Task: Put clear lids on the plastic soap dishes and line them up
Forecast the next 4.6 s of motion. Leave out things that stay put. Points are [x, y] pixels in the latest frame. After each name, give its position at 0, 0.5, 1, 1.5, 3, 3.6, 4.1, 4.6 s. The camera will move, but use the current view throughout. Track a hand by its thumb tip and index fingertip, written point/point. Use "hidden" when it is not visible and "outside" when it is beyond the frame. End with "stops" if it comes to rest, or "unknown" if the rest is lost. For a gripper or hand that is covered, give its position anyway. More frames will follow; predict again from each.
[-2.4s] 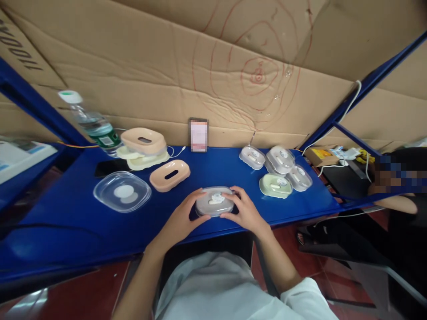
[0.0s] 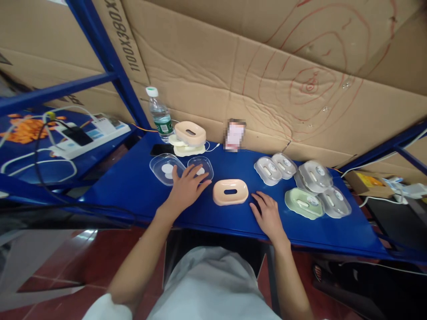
peach slotted soap tray: [230, 192] [230, 192] [230, 192] [230, 192] [237, 197] [238, 203] [236, 195] [231, 192]
clear plastic lid: [199, 170] [200, 170] [200, 170] [200, 170] [200, 170] [200, 170] [200, 169] [244, 183]
cream soap dish base: [183, 142] [183, 142] [179, 140] [171, 142] [231, 209] hidden hidden hidden
left hand: [206, 179]/[208, 175] [181, 149]/[175, 142] [176, 148]/[176, 143] [163, 157]/[165, 151] [217, 206]/[224, 194] [221, 214]/[227, 205] [202, 184]/[208, 175] [244, 217]/[257, 210]
right hand: [252, 204]/[251, 194] [240, 173]/[236, 166] [201, 145]/[197, 136] [198, 138]/[194, 130] [235, 212]/[232, 199] [235, 218]/[229, 205] [234, 214]/[230, 198] [257, 202]/[253, 176]

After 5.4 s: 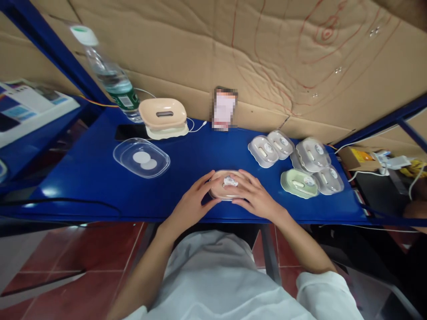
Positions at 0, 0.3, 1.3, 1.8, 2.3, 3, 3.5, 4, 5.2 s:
peach slotted soap tray: [229, 185] [257, 169] [271, 149] [285, 135] stops
clear plastic lid: [230, 183] [258, 167] [273, 147] [286, 133] stops
clear plastic lid: [141, 157] [141, 156] [172, 163] [207, 165] [215, 165] [216, 166] [212, 169] [190, 163] [187, 161]
clear plastic lid: [143, 160] [143, 159] [173, 166] [208, 167] [213, 165] [171, 165] [134, 166] stops
peach slotted soap tray: [163, 112] [163, 112] [163, 112] [163, 112] [163, 112] [163, 112] [164, 111] [155, 100] [242, 146]
cream soap dish base: [167, 131] [167, 131] [167, 131] [167, 131] [167, 131] [167, 131] [167, 131] [167, 131] [177, 126]
left hand: [219, 199]/[221, 180] [174, 178]/[168, 163] [185, 183]/[185, 176] [196, 178]/[198, 169] [199, 151]/[206, 150] unknown
right hand: [234, 202]/[224, 190] [251, 185]/[253, 169] [274, 159]/[277, 143] [253, 159]/[256, 138] [222, 184]/[222, 157] [226, 181]/[221, 165] [224, 184]/[220, 163] [204, 177]/[196, 159] [245, 157]/[246, 152]

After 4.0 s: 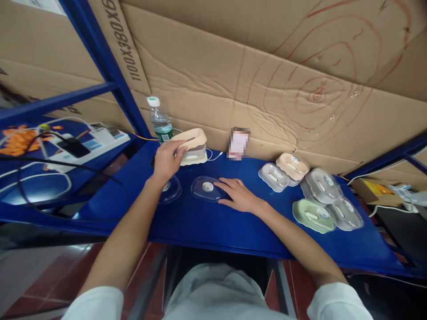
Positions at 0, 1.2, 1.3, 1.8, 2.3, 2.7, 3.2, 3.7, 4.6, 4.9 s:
clear plastic lid: [207, 188] [205, 187] [205, 187] [205, 187] [205, 187] [205, 187] [209, 186] [244, 207] [244, 208] [257, 213]
peach slotted soap tray: [189, 140] [255, 175] [255, 177] [265, 197] [249, 211] [246, 213] [246, 214] [244, 211] [244, 211] [256, 215]
cream soap dish base: [194, 158] [201, 157] [202, 156] [247, 208] [243, 225] [243, 227] hidden hidden hidden hidden
left hand: [187, 148]/[187, 144] [197, 162]/[200, 156] [196, 159]/[200, 154] [237, 220]/[249, 218] [233, 227]/[238, 222] [232, 226]/[237, 222] [206, 198]/[215, 187] [237, 218]/[251, 208] [229, 220]/[235, 208] [191, 204]/[188, 186]
right hand: [219, 202]/[213, 185] [257, 185]/[257, 180] [256, 185]/[257, 180] [267, 213]/[267, 201] [253, 230]/[250, 216] [251, 232]/[245, 219] [253, 233]/[245, 222] [250, 226]/[255, 205] [255, 226]/[255, 208] [258, 232]/[265, 213]

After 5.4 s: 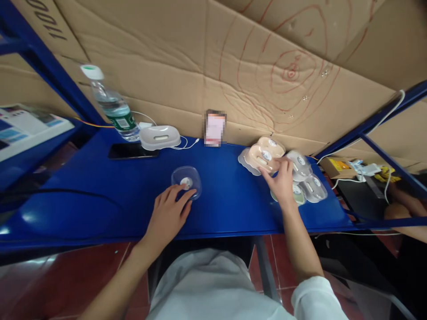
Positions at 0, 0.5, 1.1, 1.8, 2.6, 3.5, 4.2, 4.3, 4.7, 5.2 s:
clear plastic lid: [186, 183] [207, 198] [220, 177] [229, 168] stops
grey slotted soap tray: [160, 136] [160, 136] [165, 138] [192, 163] [204, 188] [212, 188] [208, 187] [207, 186] [207, 185] [207, 181]
cream soap dish base: [161, 147] [161, 147] [161, 147] [161, 147] [172, 171] [205, 200] hidden hidden hidden hidden
white charging cable: [186, 142] [186, 142] [186, 142] [186, 142] [186, 142] [186, 142] [175, 150] [169, 142] [172, 146] [172, 146]
left hand: [189, 201]/[194, 190] [201, 205]/[200, 181] [170, 148]/[171, 142] [193, 172]/[195, 169] [168, 188]/[171, 181] [199, 202]/[207, 189] [188, 154]/[189, 152] [184, 149]/[185, 144] [207, 162]/[209, 161] [205, 196]/[207, 171]
right hand: [261, 169]/[273, 160] [222, 196]/[220, 180] [221, 190]/[222, 176] [233, 178]/[231, 167] [214, 196]/[209, 190] [212, 206]/[208, 198] [215, 200]/[206, 196] [215, 200]/[207, 196] [214, 201]/[205, 194] [229, 181]/[228, 170]

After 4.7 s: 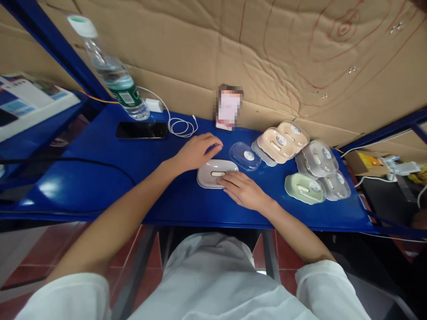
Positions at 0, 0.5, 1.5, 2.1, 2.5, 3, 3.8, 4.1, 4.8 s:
clear plastic lid: [245, 156] [243, 156] [245, 161] [231, 165] [231, 166] [217, 166] [250, 185] [262, 176] [269, 171]
grey slotted soap tray: [218, 173] [218, 169] [211, 167] [217, 172] [216, 172] [216, 169] [249, 187] [262, 178] [268, 173]
left hand: [218, 148]/[220, 147] [215, 185]/[218, 158] [194, 151]/[196, 152] [205, 162]/[207, 160] [195, 160]/[198, 148] [207, 181]/[198, 156] [205, 217]/[210, 215] [199, 208]/[199, 212] [199, 204]/[204, 199]
right hand: [224, 192]/[215, 183] [241, 171]/[240, 158] [239, 171]/[242, 157] [231, 183]/[230, 165] [232, 184]/[231, 166] [225, 185]/[215, 171] [251, 203]/[254, 184] [265, 193]/[274, 176] [275, 192]/[272, 181]

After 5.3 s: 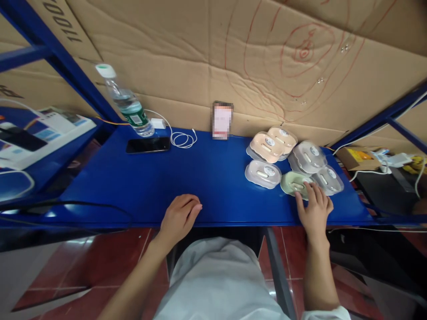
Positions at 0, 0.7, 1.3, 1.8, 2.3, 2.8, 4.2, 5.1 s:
clear plastic lid: [267, 145] [267, 145] [267, 145] [267, 145] [267, 145] [267, 145] [239, 183] [201, 160]
clear plastic lid: [264, 173] [254, 171] [232, 175] [236, 169] [236, 169] [234, 168] [200, 161] [200, 161]
peach slotted soap tray: [266, 148] [266, 148] [266, 148] [266, 148] [266, 148] [266, 148] [238, 187] [234, 198]
grey slotted soap tray: [263, 175] [253, 173] [227, 190] [210, 194] [179, 175] [157, 164] stops
cream soap dish base: hidden hidden hidden [212, 209] [209, 200] [211, 198] [185, 182] [185, 182]
left hand: [198, 205]/[201, 208] [200, 204]/[201, 208] [217, 210]/[219, 197] [212, 209]/[208, 209] [183, 186]/[180, 185] [206, 205]/[203, 189] [231, 223]/[237, 202] [232, 212]/[234, 201]
right hand: [297, 194]/[306, 183] [258, 188]/[258, 173] [241, 187]/[237, 178] [231, 204]/[228, 183] [227, 209]/[221, 200] [236, 191]/[238, 173] [242, 192]/[237, 176] [217, 163]/[207, 146]

